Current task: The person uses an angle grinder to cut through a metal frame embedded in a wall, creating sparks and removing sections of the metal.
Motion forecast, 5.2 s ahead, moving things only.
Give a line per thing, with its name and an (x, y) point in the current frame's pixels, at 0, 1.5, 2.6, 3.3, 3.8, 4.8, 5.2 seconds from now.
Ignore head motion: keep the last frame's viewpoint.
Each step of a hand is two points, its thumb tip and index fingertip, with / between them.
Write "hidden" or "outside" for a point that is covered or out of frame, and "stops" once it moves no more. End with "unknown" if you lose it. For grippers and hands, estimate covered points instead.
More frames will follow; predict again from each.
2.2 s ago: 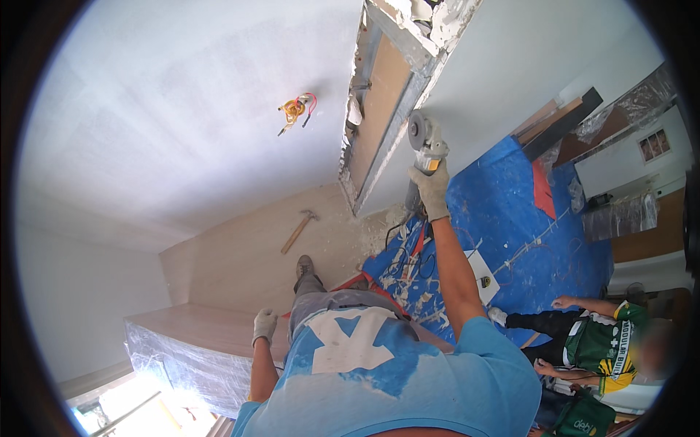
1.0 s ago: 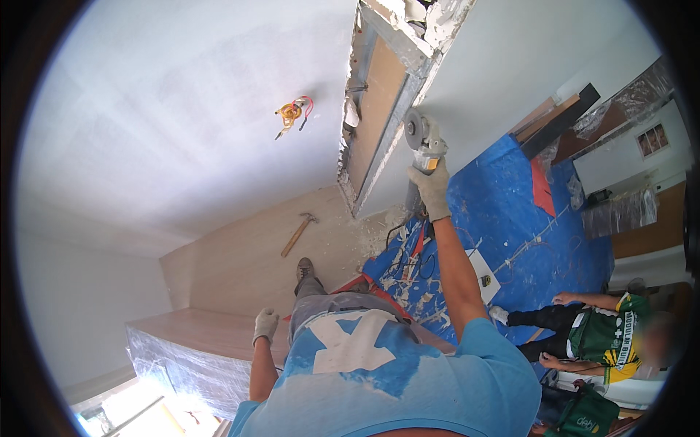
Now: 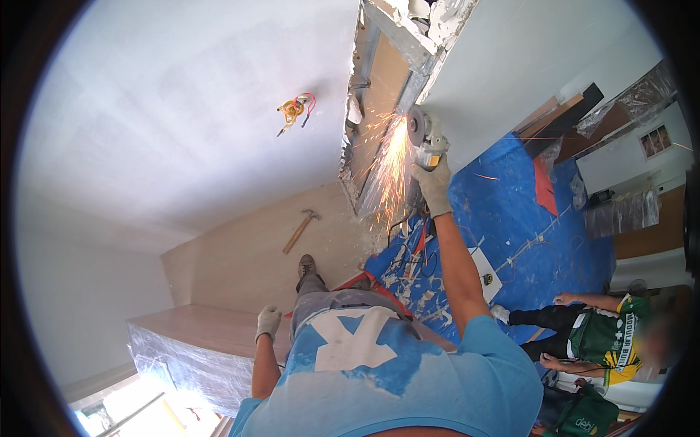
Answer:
grey and yellow angle grinder: (427, 154) (423, 159) (420, 164) (417, 166) (417, 172) (424, 163) (422, 165)
right hand: (411, 163)/(427, 149) (408, 167)/(424, 154) (405, 172)/(422, 160) (401, 173)/(417, 162) (401, 181)/(417, 166) (408, 171)/(426, 155) (406, 172)/(423, 158)

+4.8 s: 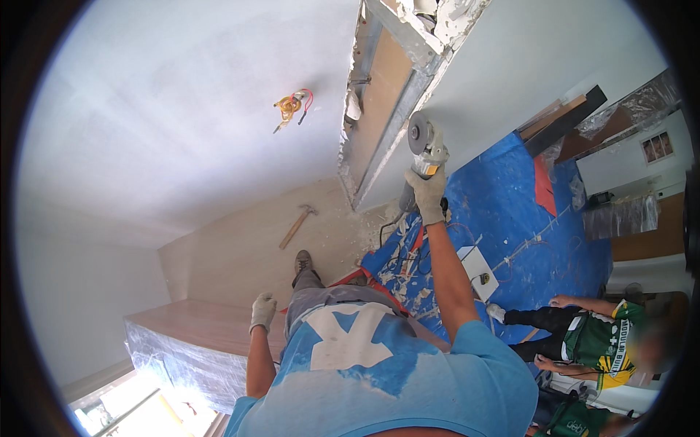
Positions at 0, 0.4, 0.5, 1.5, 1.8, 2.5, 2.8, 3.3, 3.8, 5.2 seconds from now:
grey and yellow angle grinder: (424, 164) (422, 165) (421, 167) (423, 169) (433, 198) (447, 212) (431, 200) (435, 143) stops
left hand: (273, 300)/(271, 294) (274, 299)/(272, 293) (274, 299)/(272, 294) (322, 299)/(324, 294) (315, 300)/(313, 301) (203, 124)/(188, 112) (203, 122)/(181, 118) (211, 121)/(187, 106) stops
right hand: (408, 171)/(426, 155) (406, 172)/(423, 158) (405, 173)/(422, 159) (405, 177)/(423, 164) (419, 201)/(433, 190) (432, 217)/(440, 206) (421, 201)/(429, 192) (417, 152)/(430, 139) stops

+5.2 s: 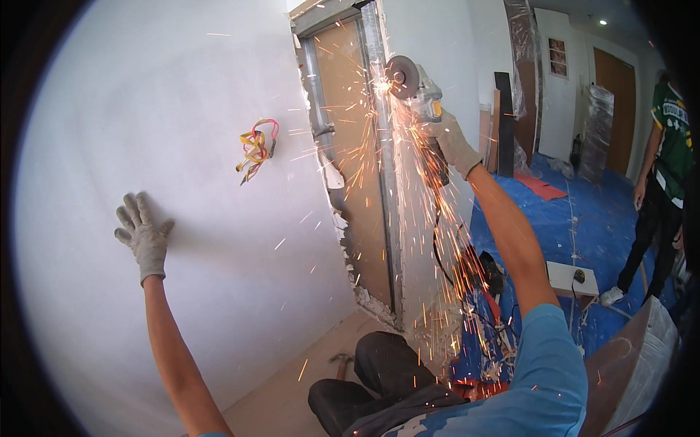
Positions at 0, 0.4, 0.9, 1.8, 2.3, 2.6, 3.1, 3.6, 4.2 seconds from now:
grey and yellow angle grinder: (424, 109) (426, 113) (425, 117) (427, 123) (442, 139) (468, 160) (503, 197) (475, 187) (451, 148)
left hand: (164, 222)/(139, 192) (162, 220)/(138, 191) (163, 217)/(138, 191) (159, 220)/(137, 192) (158, 220)/(136, 192) (210, 223)/(199, 207) (341, 271)/(334, 248) (205, 223)/(199, 197) (203, 214)/(197, 192)
right hand: (420, 128)/(418, 116) (419, 131)/(418, 116) (419, 133)/(419, 121) (419, 138)/(420, 123) (431, 153)/(434, 142) (456, 172)/(461, 161) (492, 206)/(496, 197) (470, 198)/(468, 186) (446, 167)/(444, 154)

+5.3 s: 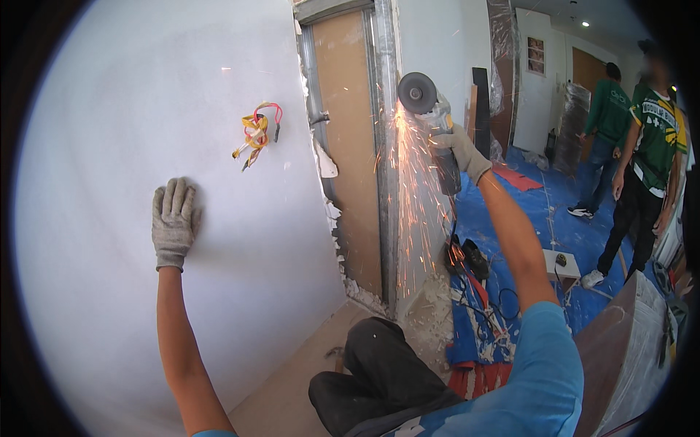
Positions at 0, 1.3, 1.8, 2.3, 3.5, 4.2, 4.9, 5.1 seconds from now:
grey and yellow angle grinder: (436, 123) (436, 128) (436, 124) (436, 127) (436, 140) (433, 127) (434, 133) (433, 136)
right hand: (433, 142)/(431, 134) (433, 146)/(429, 135) (431, 141)/(429, 132) (433, 145)/(429, 135) (433, 158)/(427, 148) (430, 143)/(424, 132) (431, 148)/(428, 142) (430, 150)/(428, 143)

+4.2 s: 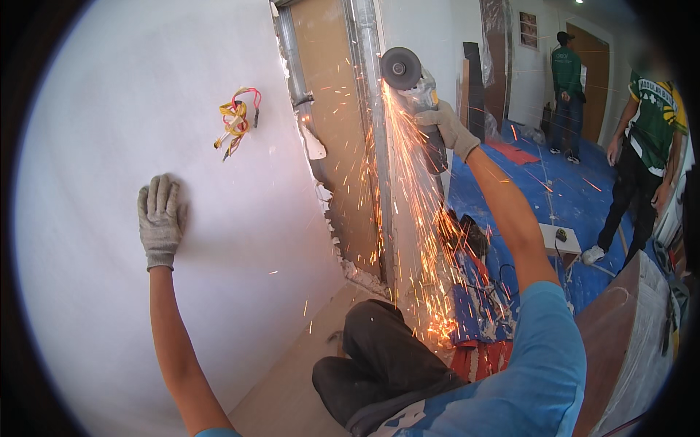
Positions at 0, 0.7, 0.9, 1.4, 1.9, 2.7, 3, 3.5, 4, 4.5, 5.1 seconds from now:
grey and yellow angle grinder: (422, 101) (423, 107) (423, 110) (423, 113) (424, 115) (426, 123) (427, 128) (425, 130) (426, 131) (426, 137) (426, 139)
right hand: (419, 117)/(413, 106) (421, 123)/(418, 117) (420, 124)/(418, 118) (419, 131)/(415, 119) (420, 133)/(416, 121) (421, 142)/(418, 127) (422, 146)/(419, 132) (421, 147)/(418, 131) (421, 148)/(419, 138) (423, 155)/(418, 138) (422, 157)/(419, 139)

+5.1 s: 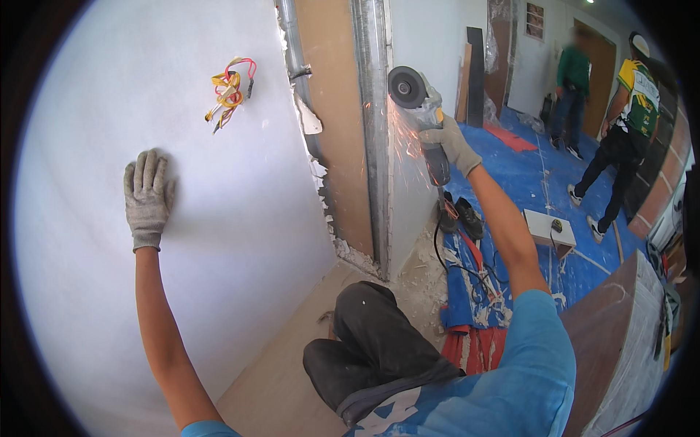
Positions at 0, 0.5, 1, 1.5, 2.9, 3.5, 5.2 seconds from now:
grey and yellow angle grinder: (428, 117) (428, 119) (429, 124) (427, 128) (427, 134) (427, 137) (427, 140)
right hand: (423, 136)/(420, 117) (424, 135)/(420, 118) (425, 143)/(420, 125) (422, 146)/(419, 129) (420, 151)/(419, 133) (422, 158)/(420, 139) (422, 157)/(419, 139)

